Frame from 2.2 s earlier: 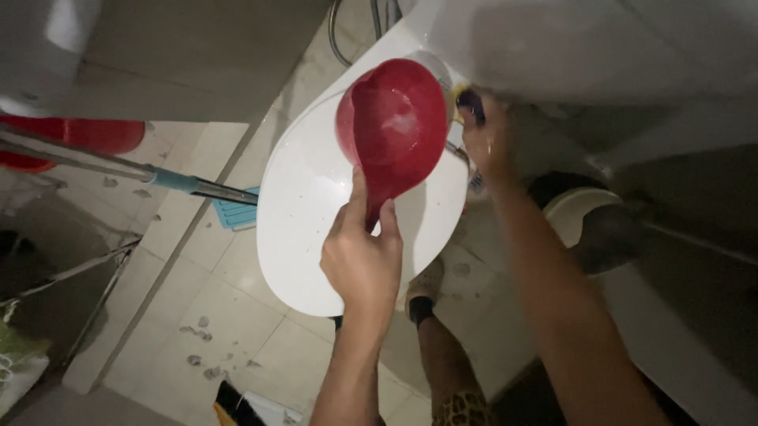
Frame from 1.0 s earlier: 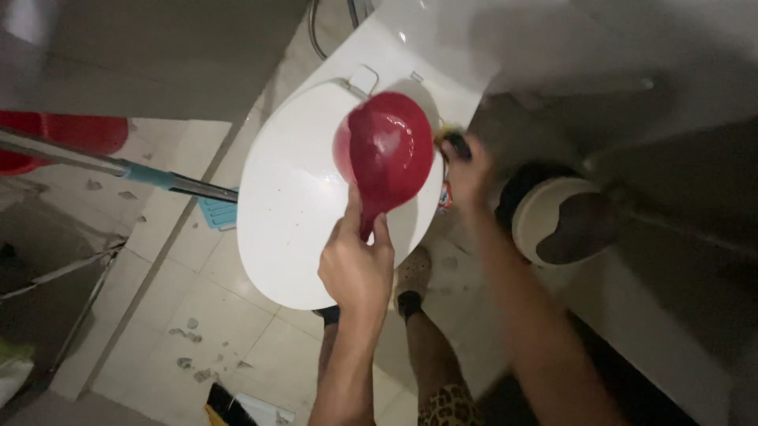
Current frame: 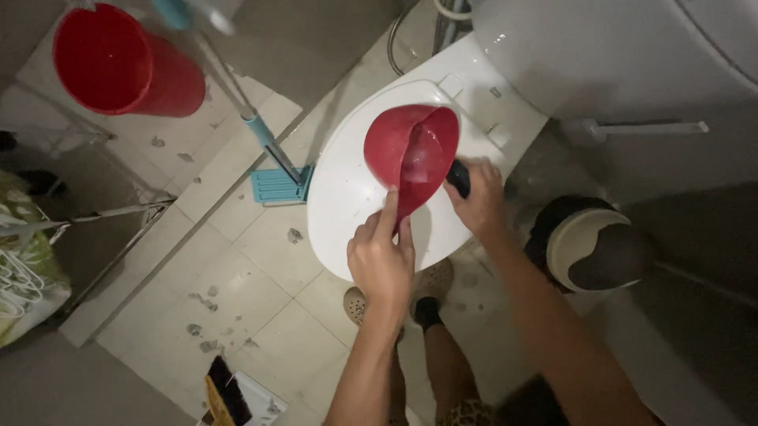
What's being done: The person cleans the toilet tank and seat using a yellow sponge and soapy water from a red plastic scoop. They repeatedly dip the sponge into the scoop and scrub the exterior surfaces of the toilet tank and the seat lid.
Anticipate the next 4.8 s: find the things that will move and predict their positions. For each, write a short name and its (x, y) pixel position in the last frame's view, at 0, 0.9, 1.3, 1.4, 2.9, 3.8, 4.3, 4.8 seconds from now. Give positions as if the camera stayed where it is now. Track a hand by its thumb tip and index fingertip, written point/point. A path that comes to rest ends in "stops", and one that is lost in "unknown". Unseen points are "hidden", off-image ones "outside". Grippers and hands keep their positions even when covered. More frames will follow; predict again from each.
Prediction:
red plastic water scoop: (411, 151) (397, 129) (376, 137) (363, 143) (256, 201) (231, 222) (261, 213) (304, 188)
yellow scrub brush with black handle: (457, 176) (433, 177) (422, 177) (420, 177) (345, 205) (342, 148) (348, 177) (354, 207)
left hand: (403, 221)/(393, 190) (389, 210)/(385, 179) (372, 218)/(353, 185) (363, 218)/(338, 186) (271, 263)/(242, 241) (246, 282)/(221, 257) (268, 273)/(256, 250) (304, 258)/(300, 232)
right hand: (447, 184)/(462, 162) (406, 164)/(414, 138) (398, 180)/(403, 156) (401, 175)/(409, 156) (334, 210)/(333, 186) (337, 165)/(347, 152) (333, 208)/(343, 183) (344, 201)/(352, 182)

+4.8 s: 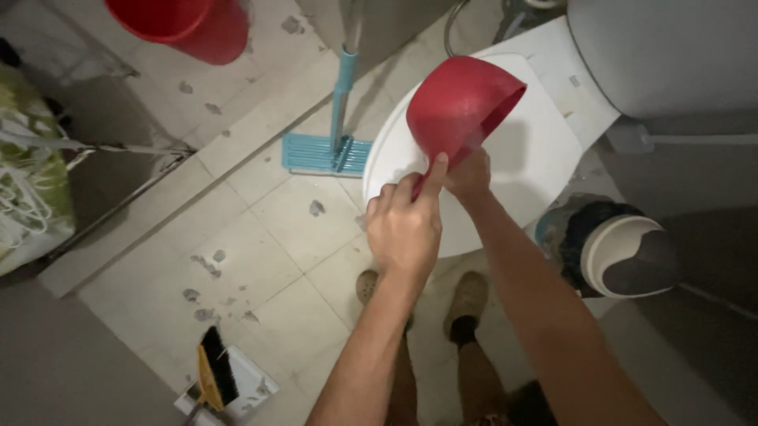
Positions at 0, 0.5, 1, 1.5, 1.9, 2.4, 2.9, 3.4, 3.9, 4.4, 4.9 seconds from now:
red plastic water scoop: (459, 106) (458, 120) (428, 140) (373, 160) (372, 172) (330, 195) (327, 212) (361, 216) (452, 212) (486, 203) (503, 205)
yellow scrub brush with black handle: (440, 164) (441, 197) hidden hidden hidden (393, 186) (389, 176) (421, 174) (535, 156) (573, 159) (562, 172)
left hand: (428, 190)/(440, 156) (443, 198)/(412, 164) (419, 210)/(390, 180) (376, 236)/(351, 206) (375, 253)/(360, 226) (342, 266)/(301, 247) (342, 278)/(301, 258) (373, 283)/(333, 263) (451, 276)/(422, 248) (478, 273)/(452, 242) (492, 275)/(471, 242)
right hand: (429, 155)/(441, 138) (431, 203)/(437, 180) (448, 126)/(466, 101) (400, 182)/(408, 153) (388, 173)/(400, 158) (384, 191)/(392, 175) (390, 191)/(404, 176) (419, 195)/(434, 175) (516, 174)/(545, 170) (558, 172)/(579, 161) (551, 183)/(576, 161)

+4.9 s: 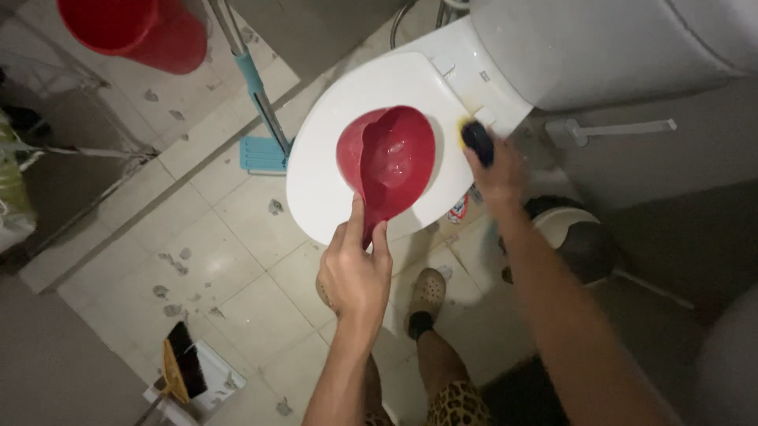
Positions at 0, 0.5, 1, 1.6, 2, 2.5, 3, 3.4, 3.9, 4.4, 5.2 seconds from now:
red plastic water scoop: (386, 160) (399, 157) (345, 195) (293, 214) (315, 179) (301, 169) (277, 186) (245, 211) (255, 213) (266, 218) (204, 222)
yellow scrub brush with black handle: (475, 141) (458, 168) (404, 223) (352, 212) (317, 205) (339, 180) (362, 155) (381, 135) (419, 170) (401, 208) (471, 190)
white toilet lid: (385, 142) (385, 142) (385, 142) (385, 142) (385, 142) (385, 142) (385, 142) (385, 142) (385, 142) (385, 142) (419, 91)
left hand: (379, 226)/(358, 195) (394, 224)/(370, 195) (345, 260)/(324, 232) (291, 281)/(281, 256) (312, 253)/(306, 223) (301, 245)/(289, 218) (284, 250)/(252, 231) (259, 266)/(225, 255) (267, 272)/(233, 260) (278, 273)/(247, 260) (226, 314)/(176, 291)
right hand: (466, 152)/(487, 130) (449, 178)/(462, 155) (403, 234)/(404, 208) (338, 226)/(336, 207) (336, 205)/(330, 190) (335, 177)/(335, 160) (334, 195)/(333, 182) (388, 148)/(389, 121) (422, 188)/(430, 171) (416, 198)/(414, 196) (486, 186)/(481, 174)

